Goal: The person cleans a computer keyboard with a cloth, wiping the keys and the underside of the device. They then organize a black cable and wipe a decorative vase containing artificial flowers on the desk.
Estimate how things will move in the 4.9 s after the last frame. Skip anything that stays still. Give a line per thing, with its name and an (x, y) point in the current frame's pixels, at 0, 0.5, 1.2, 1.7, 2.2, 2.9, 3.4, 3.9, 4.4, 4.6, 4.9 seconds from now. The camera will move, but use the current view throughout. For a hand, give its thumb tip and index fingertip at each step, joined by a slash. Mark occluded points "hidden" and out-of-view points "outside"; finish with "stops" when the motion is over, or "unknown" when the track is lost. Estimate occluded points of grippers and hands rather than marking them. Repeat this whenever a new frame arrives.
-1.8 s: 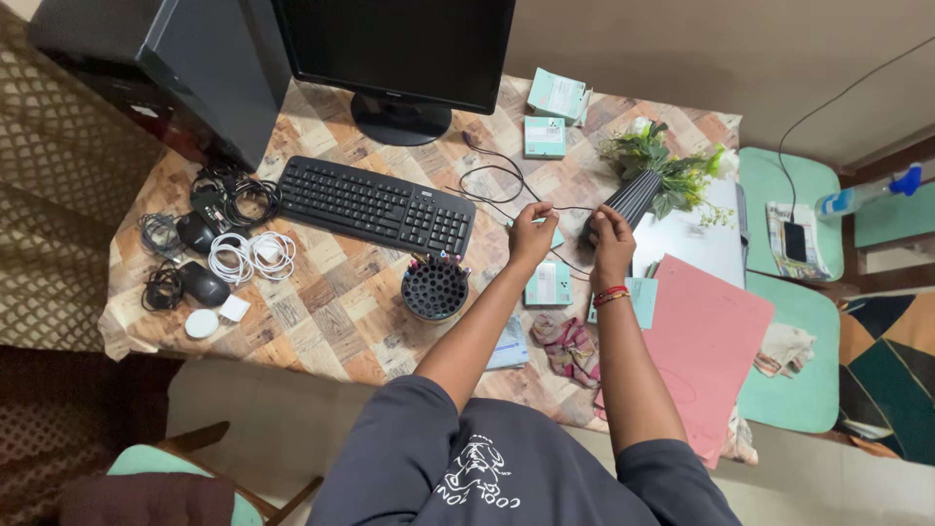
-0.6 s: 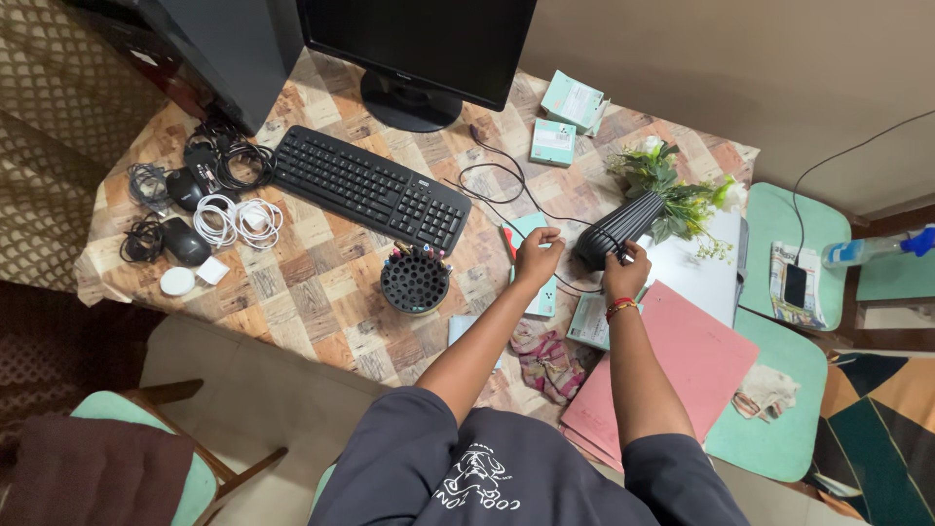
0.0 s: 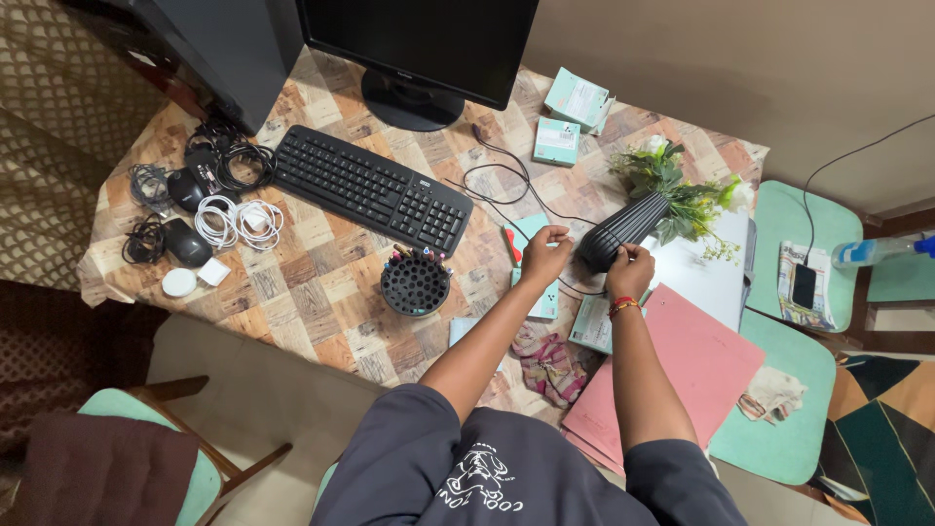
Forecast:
light blue cloth: (465, 332) (465, 332) (465, 332) (465, 332) (465, 332) (463, 357) (483, 347) (467, 312) (358, 258) (321, 242) (298, 220)
thin black cable: (545, 209) (554, 189) (547, 202) (545, 192) stops
left hand: (571, 241)/(564, 232) (564, 246)/(558, 237) (513, 269)/(507, 260) (494, 278)/(488, 268) (469, 310)/(462, 301) (451, 341)/(442, 327) (466, 350)/(459, 334) (449, 312)/(447, 307) (333, 256)/(341, 253) (298, 236)/(306, 233) (279, 207)/(290, 205)
right hand: (622, 247)/(627, 247) (626, 225)/(630, 226) (567, 250)/(576, 243) (517, 272)/(525, 267) (474, 311)/(490, 301) (467, 351)/(489, 326) (492, 330)/(498, 329) (486, 301)/(486, 292) (367, 254)/(371, 243) (324, 235)/(330, 223) (284, 207)/(294, 194)

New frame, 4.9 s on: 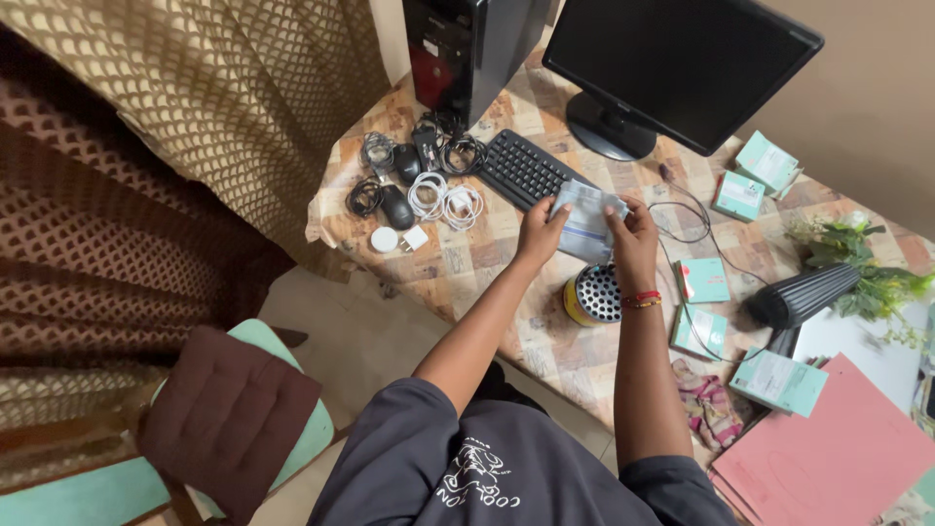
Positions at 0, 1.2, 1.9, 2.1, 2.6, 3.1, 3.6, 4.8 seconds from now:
black computer keyboard: (546, 184) (567, 214) (568, 223) (573, 222) (572, 217) (576, 221) (577, 218) (583, 223)
light blue cloth: (587, 222) (569, 146) (555, 166) (559, 174) (551, 173) (559, 178) (567, 176) (573, 157)
left hand: (569, 207)/(571, 207) (530, 158)/(533, 162) (521, 155)/(506, 161) (523, 151)/(493, 152) (530, 152)/(496, 146) (519, 154)/(483, 146) (523, 151)/(484, 146) (500, 130)/(503, 153)
right hand: (609, 209)/(613, 200) (574, 136)/(591, 122) (561, 154)/(564, 158) (563, 158)/(568, 160) (557, 154)/(568, 148) (563, 156)/(578, 149) (572, 155)/(585, 148) (588, 140)/(601, 140)

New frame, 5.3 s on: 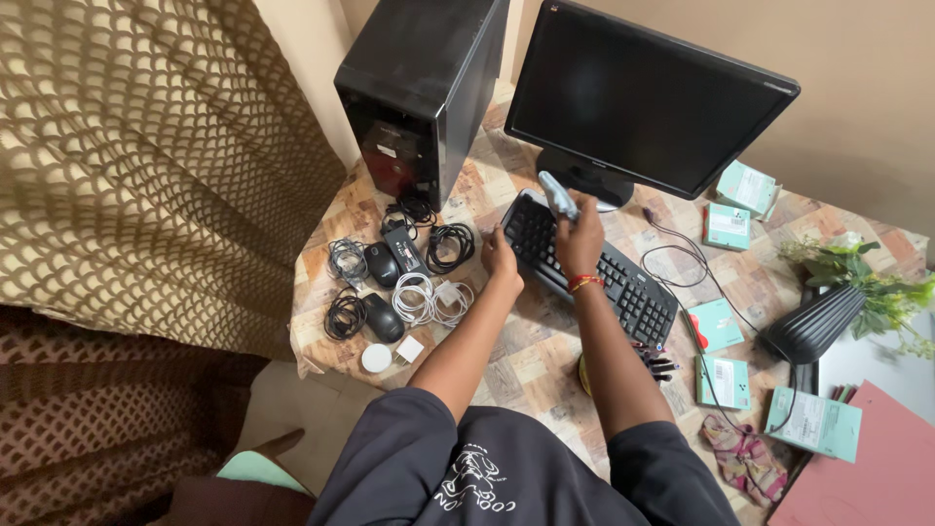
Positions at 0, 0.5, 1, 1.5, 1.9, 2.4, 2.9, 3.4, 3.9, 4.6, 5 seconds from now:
black computer keyboard: (584, 272) (576, 271) (562, 270) (563, 264) (566, 264) (572, 270) (573, 271) (571, 271) (565, 269) (566, 265) (569, 259)
light blue cloth: (557, 196) (533, 216) (575, 242) (533, 226) (532, 229) (545, 233) (556, 237) (556, 236) (563, 227) (551, 219) (540, 238)
left hand: (497, 226)/(504, 232) (495, 214)/(506, 212) (480, 231)/(493, 232) (475, 238)/(483, 231) (477, 237)/(477, 225) (508, 234)/(485, 220) (510, 225)/(493, 209) (504, 221)/(491, 209) (496, 214)/(489, 205) (498, 209)/(489, 200) (504, 201)/(496, 191)
right hand: (564, 210)/(574, 197) (524, 256)/(518, 216) (553, 259)/(570, 234) (509, 250)/(521, 220) (508, 259)/(517, 230) (533, 253)/(536, 227) (535, 260)/(542, 238) (534, 255)/(542, 229) (549, 247)/(558, 223) (535, 238)/(541, 215) (524, 273)/(521, 244)

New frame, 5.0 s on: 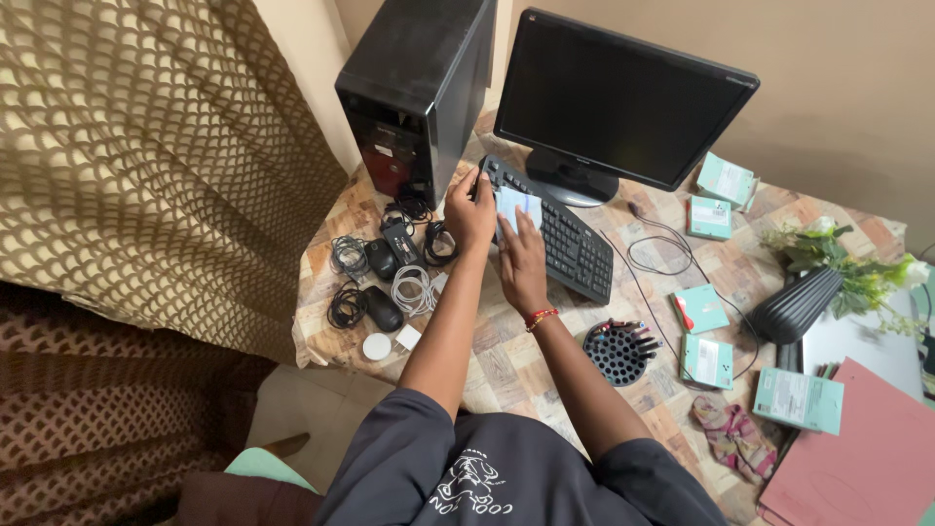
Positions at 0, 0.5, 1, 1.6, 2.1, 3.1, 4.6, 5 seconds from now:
black computer keyboard: (546, 231) (534, 230) (518, 223) (514, 220) (508, 218) (510, 207) (515, 213) (518, 212)
light blue cloth: (519, 210) (554, 235) (572, 232) (574, 230) (580, 234) (572, 227) (520, 216) (572, 243)
left hand: (484, 176)/(477, 169) (468, 175)/(461, 167) (451, 174)/(444, 169) (441, 177)/(436, 171) (441, 178)/(435, 170) (471, 172)/(442, 155) (494, 196)/(443, 150) (500, 196)/(445, 153)
right hand: (504, 245)/(501, 216) (539, 257)/(545, 235) (553, 233)/(559, 218) (558, 240)/(565, 222) (574, 239)/(584, 224) (556, 229)/(564, 220) (506, 240)/(509, 223) (562, 255)/(567, 243)

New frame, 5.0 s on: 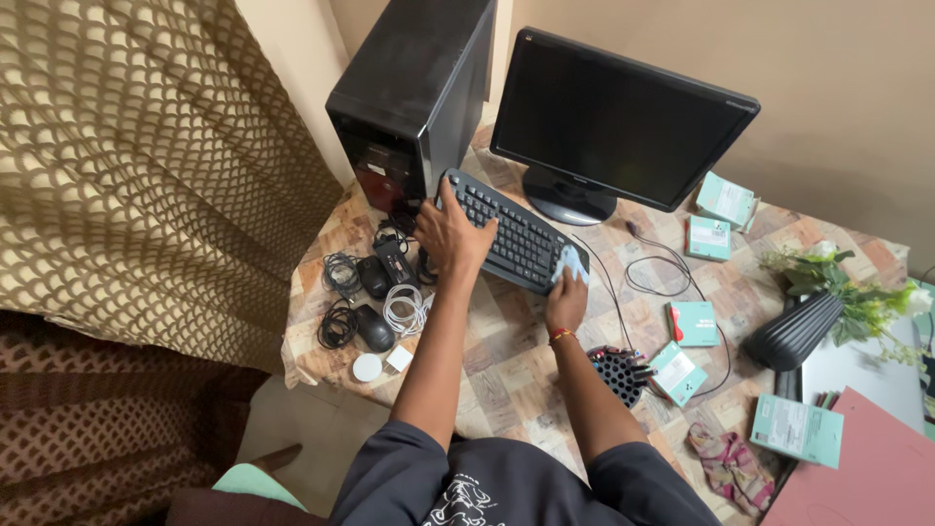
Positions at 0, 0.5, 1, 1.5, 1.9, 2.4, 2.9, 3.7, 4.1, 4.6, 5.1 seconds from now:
black computer keyboard: (514, 238) (517, 240) (528, 243) (541, 259) (542, 261) (529, 269) (542, 277) (498, 243) (486, 241) (498, 263) (505, 267)
light blue cloth: (570, 264) (585, 251) (535, 194) (527, 196) (560, 223) (544, 220) (540, 231) (512, 236) (499, 254) (479, 259) (495, 253)
left hand: (496, 222)/(440, 178) (501, 228)/(442, 184) (500, 214)/(446, 181) (485, 207)/(472, 196) (480, 212)/(468, 206) (497, 209)/(492, 199) (495, 209)/(490, 211) (505, 198)/(493, 206) (502, 206)/(476, 177) (475, 213)/(441, 197) (452, 215)/(445, 213)
right hand: (560, 277)/(565, 265) (575, 258)/(586, 249) (537, 218)/(534, 196) (529, 218)/(526, 198) (555, 242)/(564, 218) (532, 237)/(538, 207) (525, 248)/(535, 220) (530, 241)/(514, 216) (505, 244)/(499, 224) (490, 248)/(478, 221) (498, 260)/(498, 245)

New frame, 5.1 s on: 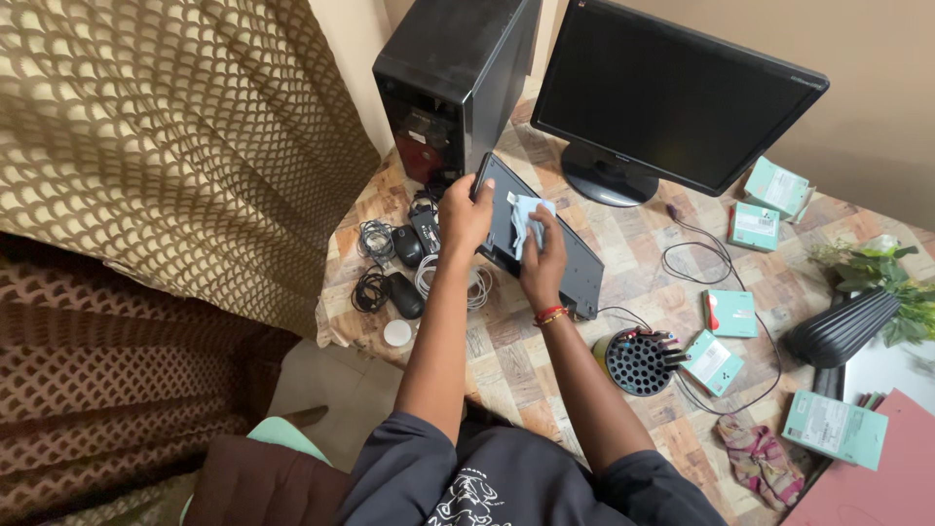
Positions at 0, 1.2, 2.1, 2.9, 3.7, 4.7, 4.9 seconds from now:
black computer keyboard: (538, 237) (553, 233) (571, 233) (573, 225) (555, 211) stops
light blue cloth: (529, 222) (547, 220) (549, 199) (543, 188) (583, 221) (592, 224) (602, 232)
left hand: (490, 180)/(481, 179) (511, 172)/(489, 161) (508, 162)/(504, 155) (504, 177)/(497, 162) (495, 167)/(485, 155) (516, 178)/(489, 155) (512, 173)/(488, 156)
right hand: (531, 230)/(532, 214) (533, 231)/(541, 205) (528, 216)/(542, 183) (524, 206)/(532, 176) (568, 222)/(582, 206) (580, 227)/(589, 211) (591, 227)/(601, 216)

